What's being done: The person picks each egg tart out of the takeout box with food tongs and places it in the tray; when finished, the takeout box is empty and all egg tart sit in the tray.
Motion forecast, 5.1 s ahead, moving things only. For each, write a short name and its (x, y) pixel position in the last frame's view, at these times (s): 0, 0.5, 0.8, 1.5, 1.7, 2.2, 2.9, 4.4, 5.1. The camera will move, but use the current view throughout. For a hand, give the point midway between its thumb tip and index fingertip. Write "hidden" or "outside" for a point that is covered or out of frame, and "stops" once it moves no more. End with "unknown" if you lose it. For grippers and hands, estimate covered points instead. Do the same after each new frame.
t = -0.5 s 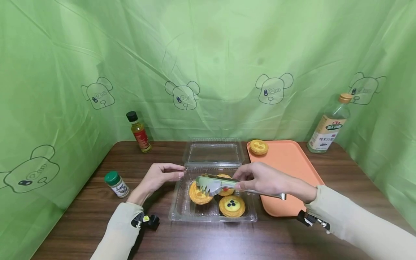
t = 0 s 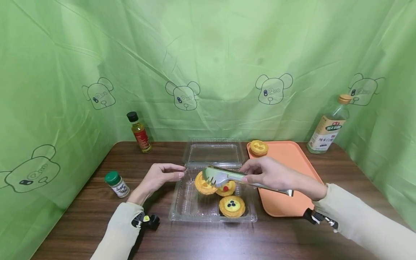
metal food tongs: (246, 181) (265, 167) (278, 160) (300, 153) (305, 152) (312, 153) (318, 156) (321, 155) (307, 154)
plain yellow egg tart: (207, 183) (225, 163) (239, 155) (262, 142) (268, 140) (278, 140) (286, 144) stops
right hand: (241, 179) (261, 165) (275, 159) (298, 149) (302, 149) (309, 150) (317, 153) (321, 151) (303, 150)

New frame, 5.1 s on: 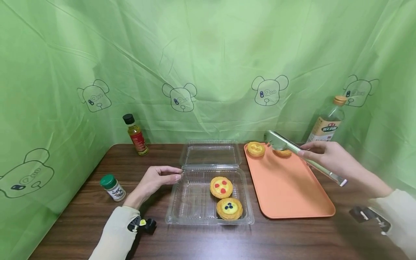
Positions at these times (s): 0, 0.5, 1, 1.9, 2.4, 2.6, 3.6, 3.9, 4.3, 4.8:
metal food tongs: (303, 155) (279, 169) (264, 184) (254, 188) (255, 188) (254, 187) (250, 190) (247, 191) (247, 191) (250, 189)
egg tart with red berries: (221, 187) (221, 187) (221, 187) (216, 189) (215, 189) (215, 189) (212, 190) (211, 190) (211, 190) (212, 186)
right hand: (299, 151) (274, 167) (257, 184) (245, 187) (247, 188) (247, 187) (243, 190) (241, 191) (239, 191) (242, 189)

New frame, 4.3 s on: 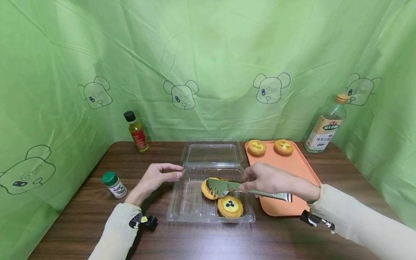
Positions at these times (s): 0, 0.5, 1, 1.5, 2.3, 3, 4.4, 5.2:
metal food tongs: (248, 189) (251, 187) (259, 180) (272, 173) (295, 166) (297, 168) stops
egg tart with red berries: (212, 188) (213, 184) (218, 172) (230, 162) (256, 151) (262, 156) (262, 161) (262, 161)
right hand: (240, 189) (243, 187) (253, 178) (266, 171) (289, 162) (291, 167) stops

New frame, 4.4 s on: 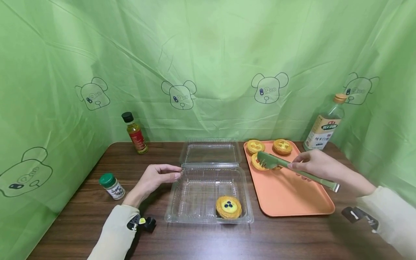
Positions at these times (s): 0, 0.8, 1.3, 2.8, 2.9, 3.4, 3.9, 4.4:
metal food tongs: (296, 169) (297, 168) (300, 165) (266, 175) (264, 175) (257, 179) (255, 179) (254, 184)
right hand: (291, 168) (292, 167) (295, 164) (264, 178) (262, 179) (255, 184) (253, 184) (252, 188)

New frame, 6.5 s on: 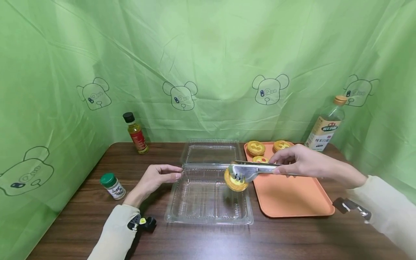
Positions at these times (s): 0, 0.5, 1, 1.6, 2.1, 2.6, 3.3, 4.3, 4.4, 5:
metal food tongs: (275, 170) (290, 164) (308, 162) (321, 163) (326, 166) (328, 168) (329, 167) (333, 166) (334, 166) (338, 162)
egg tart with blueberries: (236, 179) (249, 168) (266, 161) (279, 159) (286, 161) (288, 162) stops
right hand: (272, 172) (288, 164) (305, 161) (320, 160) (325, 164) (326, 166) (326, 165) (331, 162) (331, 162) (335, 159)

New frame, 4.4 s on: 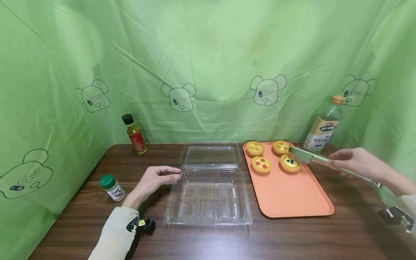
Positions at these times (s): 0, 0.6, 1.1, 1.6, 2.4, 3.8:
metal food tongs: (332, 165) (336, 161) (337, 162) (341, 167) (342, 173) (341, 181)
right hand: (329, 161) (333, 158) (342, 163) (350, 170) (350, 174) (347, 179)

